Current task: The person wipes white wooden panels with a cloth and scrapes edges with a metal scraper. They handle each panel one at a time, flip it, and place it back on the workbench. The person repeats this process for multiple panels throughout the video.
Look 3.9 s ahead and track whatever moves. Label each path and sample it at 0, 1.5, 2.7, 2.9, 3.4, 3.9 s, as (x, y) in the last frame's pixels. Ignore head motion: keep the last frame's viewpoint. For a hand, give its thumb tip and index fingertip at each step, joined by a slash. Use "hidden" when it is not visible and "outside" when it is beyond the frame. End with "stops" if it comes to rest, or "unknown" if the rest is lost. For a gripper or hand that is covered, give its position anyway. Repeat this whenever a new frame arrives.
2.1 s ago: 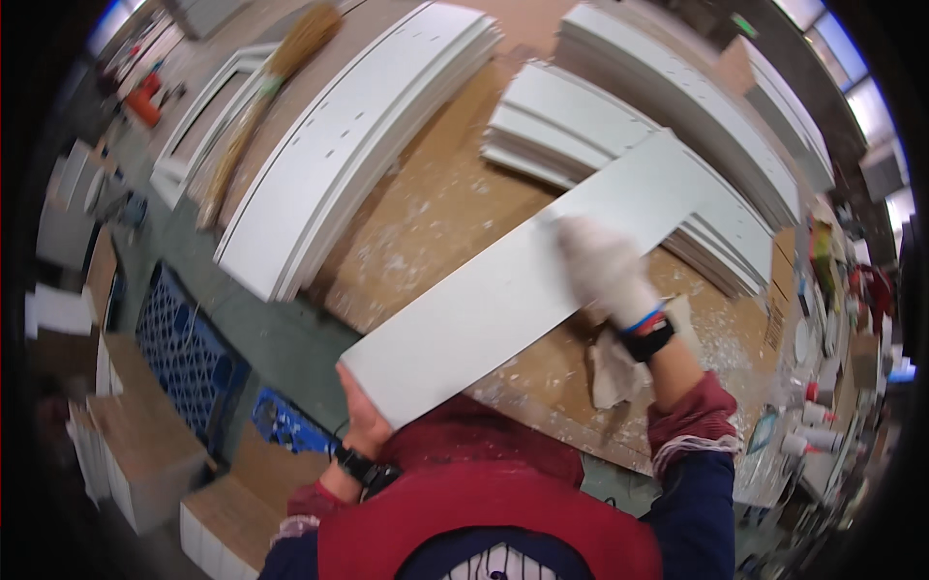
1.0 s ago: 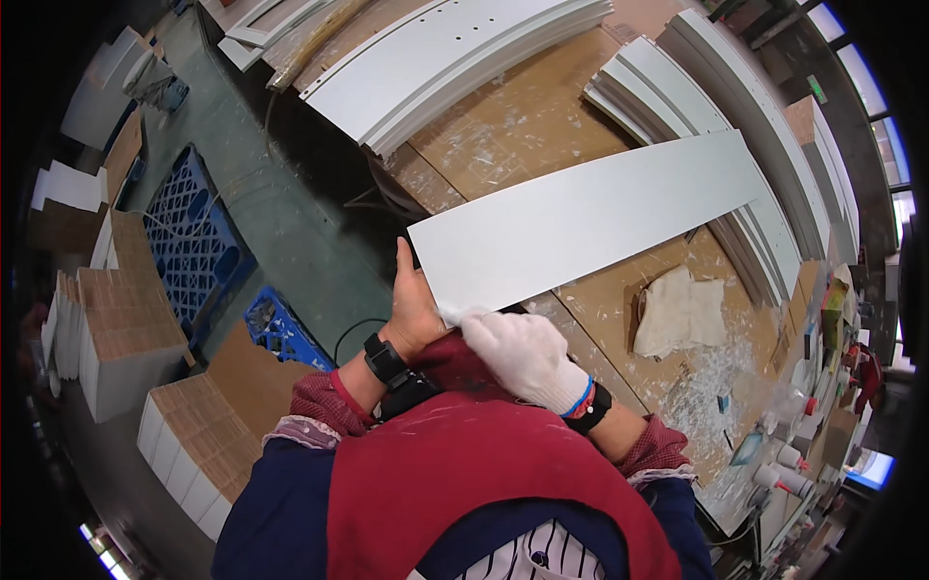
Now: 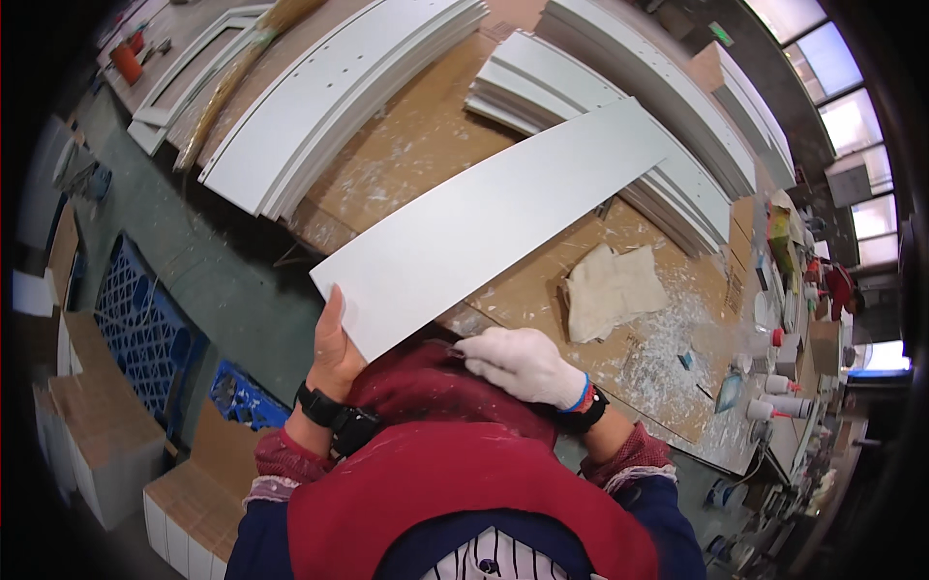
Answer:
white wooden panel with groove and holes: (501, 215) (529, 202) (521, 239) (520, 231) (513, 226) (521, 225)
thin metal scraper blade: (453, 349) hidden hidden hidden (542, 287) (542, 287)
small blue filler stick: (685, 360) (685, 360) (685, 360) (685, 360) (685, 360) (669, 343)
left hand: (330, 285)/(371, 265) (375, 362)/(388, 349) (430, 348)/(438, 294) (429, 334)/(440, 285) (434, 328)/(440, 284) (447, 323)/(453, 284)
right hand: (479, 365)/(470, 350) (553, 229)/(538, 213) (579, 257)/(568, 242) (689, 316)/(695, 305) (683, 367)/(699, 352) (657, 353)/(663, 336)

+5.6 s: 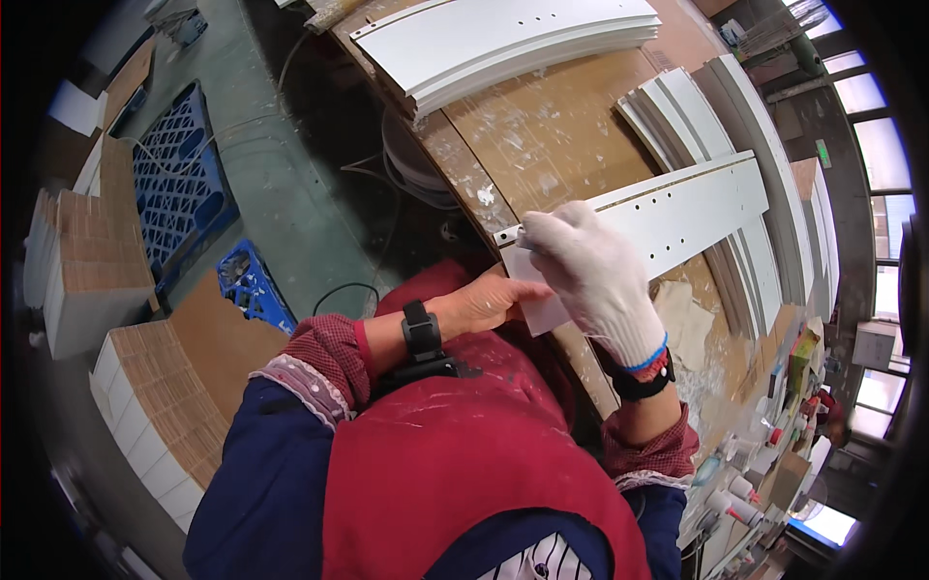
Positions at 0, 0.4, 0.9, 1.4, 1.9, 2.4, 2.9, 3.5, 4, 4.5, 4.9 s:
white wooden panel with groove and holes: (653, 225) (645, 226) (634, 225) (634, 221) (633, 213) (611, 208) (604, 204) (605, 207) (600, 207) (585, 199) (597, 205)
small blue filler stick: hidden hidden (586, 344) (617, 343) (642, 342) (740, 283) (729, 313) (769, 245) (756, 306) hidden hidden
left hand: (553, 286)/(560, 260) (542, 281)/(555, 259) (547, 277)/(559, 244) (544, 273)/(555, 243) (484, 267)/(498, 242) (436, 249)/(445, 236) (408, 238)/(417, 228) (409, 230)/(416, 219) (401, 230)/(410, 222) (391, 232)/(402, 223) (402, 241)/(412, 229)
right hand: (550, 254)/(536, 233) (512, 257)/(507, 237) (585, 353)/(592, 296) (568, 374)/(548, 351) (636, 352)/(649, 328) (733, 293)/(740, 283) (738, 317)/(731, 311) (767, 252)/(773, 247) (757, 315)/(761, 310) (660, 330)/(693, 311) (658, 301)/(667, 285)

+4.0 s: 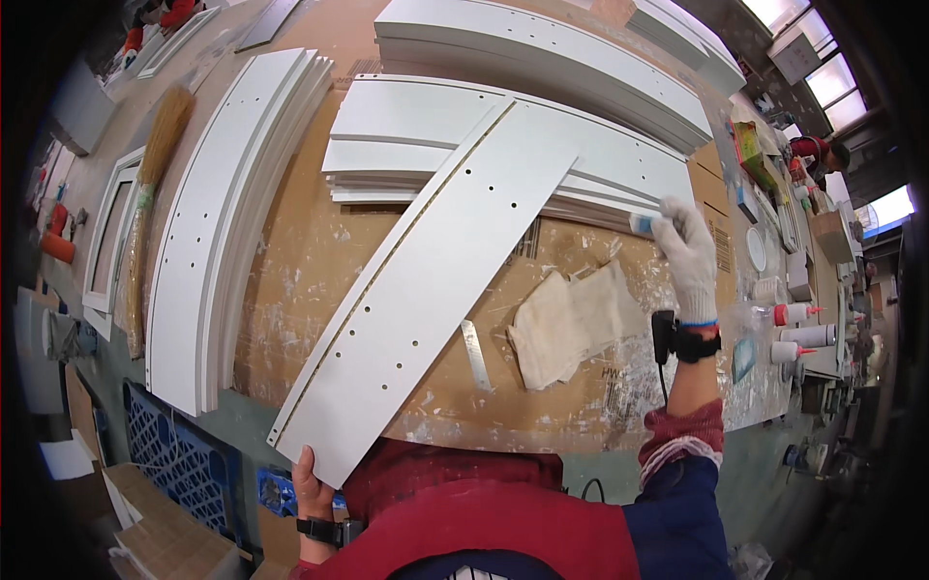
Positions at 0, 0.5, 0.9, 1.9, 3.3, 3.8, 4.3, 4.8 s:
white wooden panel with groove and holes: (421, 275) (401, 286) (411, 286) (419, 293) (175, 257) (188, 248) stops
cream wiping cloth: (575, 322) (575, 322) (563, 327) (603, 153) (601, 309) (602, 312) (605, 316) (621, 308)
small blue filler stick: (646, 223) hidden hidden (650, 378) stops
left hand: (304, 446)/(310, 425) (301, 451)/(306, 430) (311, 455)/(314, 431) (310, 466)/(309, 440) (158, 382)/(160, 353) (160, 372)/(166, 347) (139, 362)/(189, 387) (128, 376)/(166, 399)
right hand: (659, 224)/(660, 209) (560, 342)/(580, 292) (536, 317)/(535, 290) (611, 122)/(611, 121) (600, 282)/(600, 266) (600, 285)/(598, 269) (601, 287)/(599, 269) (624, 284)/(624, 262)

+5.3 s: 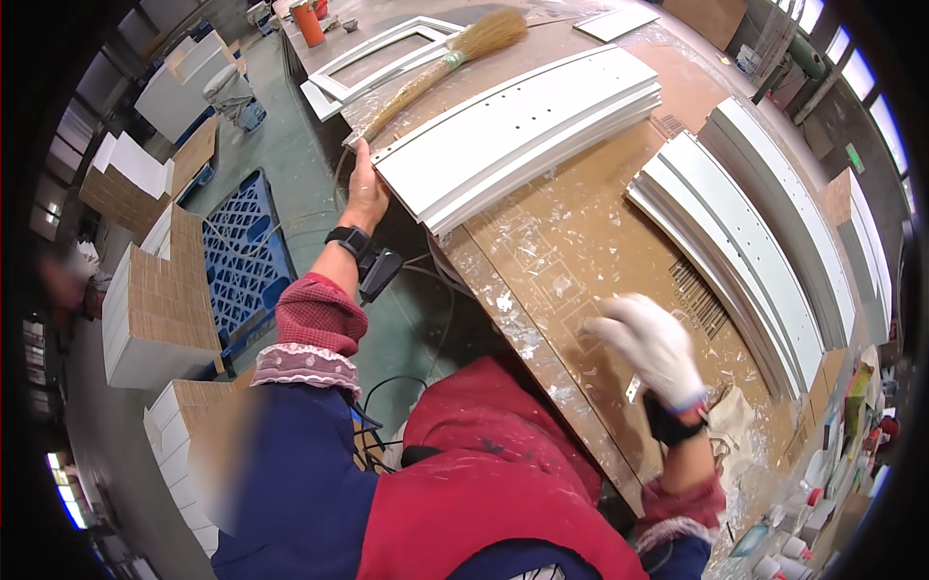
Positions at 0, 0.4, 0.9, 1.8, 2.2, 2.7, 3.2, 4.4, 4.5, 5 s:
white wooden panel with groove and holes: (511, 123) (507, 124) (514, 122) (529, 117) (534, 112) (545, 102) (553, 102) (558, 105) (558, 103) (540, 99)
left hand: (356, 138)/(396, 138) (367, 133)/(410, 144) (374, 130)/(414, 145) (438, 129)/(434, 134) (457, 116)/(444, 108) (555, 78)/(530, 81) (563, 81)/(542, 81) (549, 71)/(542, 79) (546, 74)/(538, 81) (653, 158)/(648, 149)
right hand: (607, 323)/(609, 321) (445, 251)/(462, 249) (437, 242)/(455, 244) (441, 239)/(440, 232) (478, 217)/(487, 212) (568, 168)/(567, 159) (579, 155)/(574, 150) (537, 175)/(532, 167) (551, 176)/(545, 168) (806, 346)/(811, 351)

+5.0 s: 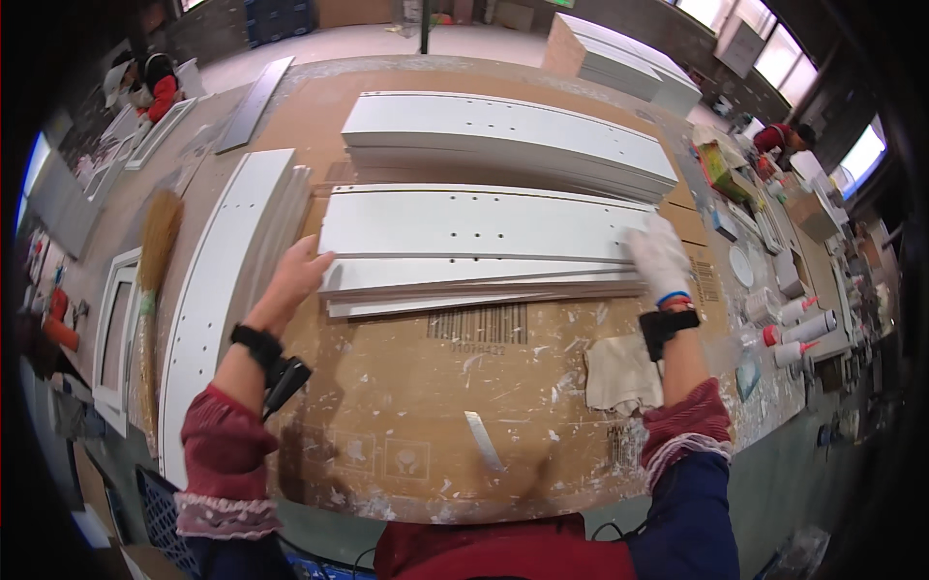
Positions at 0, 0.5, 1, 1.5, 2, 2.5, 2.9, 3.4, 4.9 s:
white wooden panel with groove and holes: (482, 223) (478, 239) (418, 367) (471, 384) (447, 398) (423, 387) stops
thin metal scraper blade: (483, 439) (483, 439) (483, 439) hidden hidden hidden (504, 406) (493, 414) (500, 499)
left hand: (328, 253)/(323, 242) (332, 271)/(327, 281) (304, 454)/(312, 430) (375, 525)/(380, 498) (358, 538)/(363, 513) (356, 550)/(358, 527) (344, 545)/(352, 522) stops
right hand: (628, 235)/(638, 229) (647, 247)/(658, 249) (575, 253)/(584, 224) (473, 454)/(482, 442) (467, 464)/(475, 455) (454, 441)/(454, 432) (540, 411)/(541, 400) (516, 416)/(514, 400) (523, 497)/(516, 481)

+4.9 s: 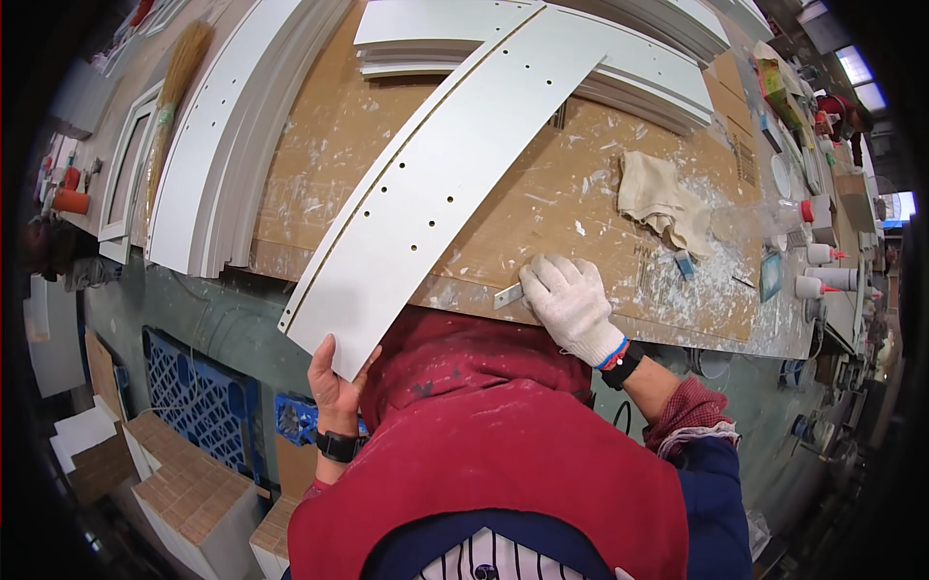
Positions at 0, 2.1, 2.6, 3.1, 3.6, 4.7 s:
white wooden panel with groove and holes: (450, 157) (444, 161) (444, 161) (443, 161) (454, 159) (443, 181)
thin metal scraper blade: (511, 294) (506, 267) (535, 202) (535, 200) hidden hidden
left hand: (324, 340)/(338, 315) (329, 338)/(344, 318) (330, 338)/(345, 318) (334, 338)/(346, 315) (324, 335)/(346, 319) (322, 348)/(343, 334)
right hand: (537, 298)/(533, 274) (539, 265)/(525, 252) (541, 247)/(534, 229) (548, 239)/(539, 209) (371, 291)/(365, 278) (480, 125)/(474, 116)

